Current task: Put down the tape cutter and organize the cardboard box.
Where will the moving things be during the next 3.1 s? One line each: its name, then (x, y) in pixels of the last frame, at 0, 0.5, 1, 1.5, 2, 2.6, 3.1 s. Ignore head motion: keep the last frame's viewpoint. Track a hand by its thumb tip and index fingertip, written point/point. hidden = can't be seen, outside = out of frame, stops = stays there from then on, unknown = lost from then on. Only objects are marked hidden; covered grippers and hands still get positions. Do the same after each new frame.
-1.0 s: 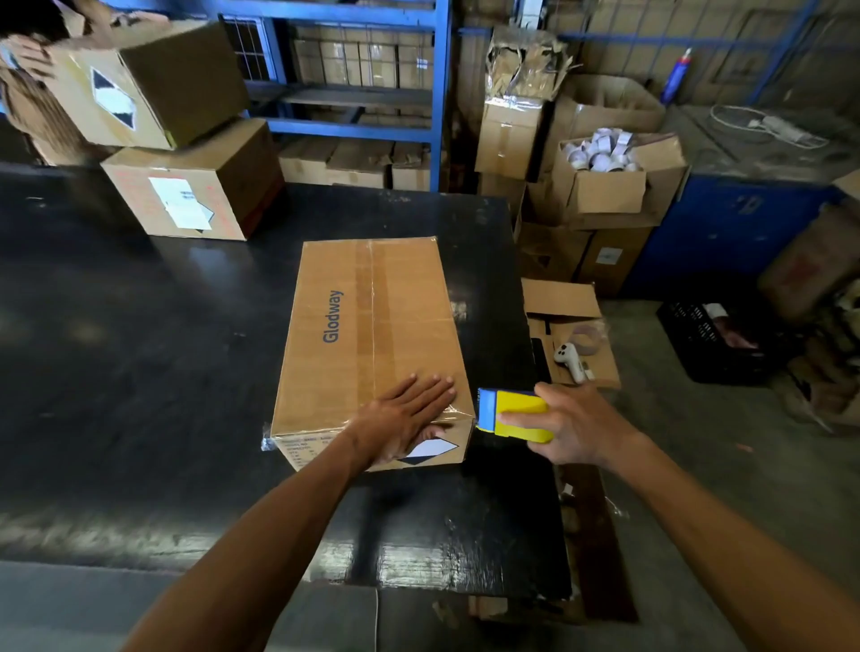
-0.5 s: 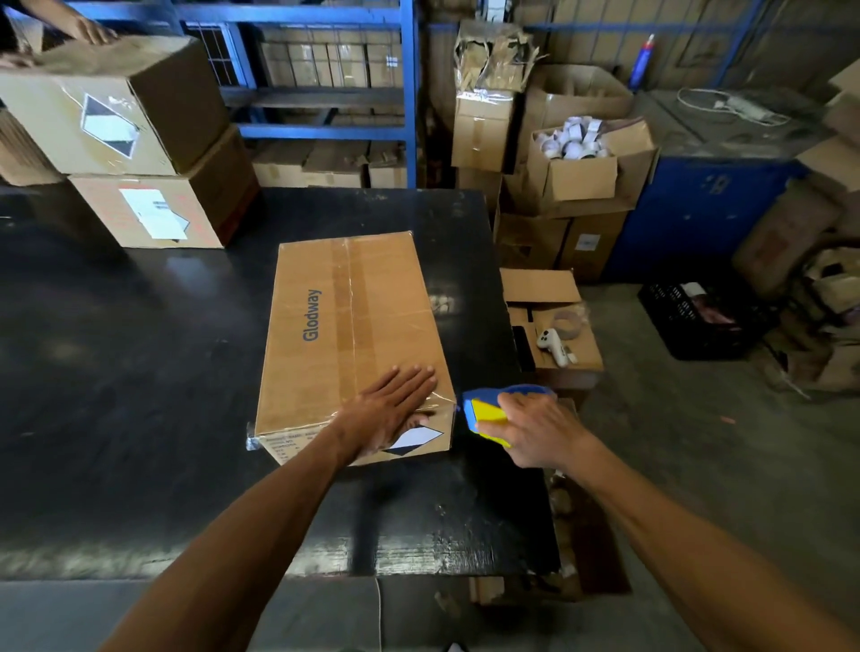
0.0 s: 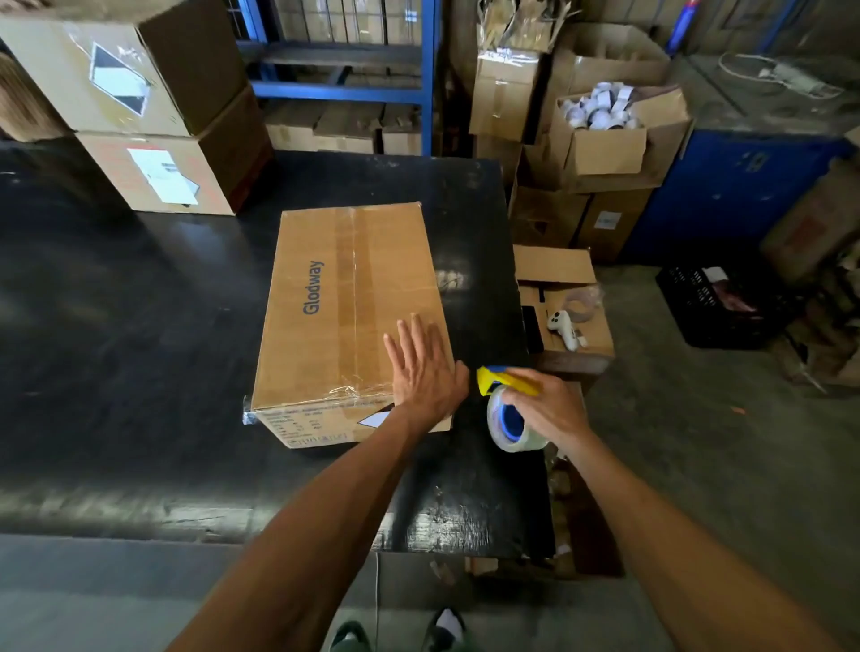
brown Glodway cardboard box: (352, 320) (352, 320) (352, 320) (343, 310) (335, 317) (306, 311) (303, 306)
yellow and blue tape cutter: (511, 410) (494, 417) stops
left hand: (461, 360)/(429, 323) (460, 346)/(418, 321) (460, 348)/(378, 321) (416, 378)/(347, 332) (275, 407)/(278, 316) (260, 346)/(255, 293) (256, 327)/(258, 284)
right hand: (503, 396)/(502, 376) (514, 406)/(517, 400) (449, 293)/(458, 275) (387, 324)/(396, 299) (316, 344)/(363, 312) (354, 319)/(395, 297) (360, 314)/(401, 294)

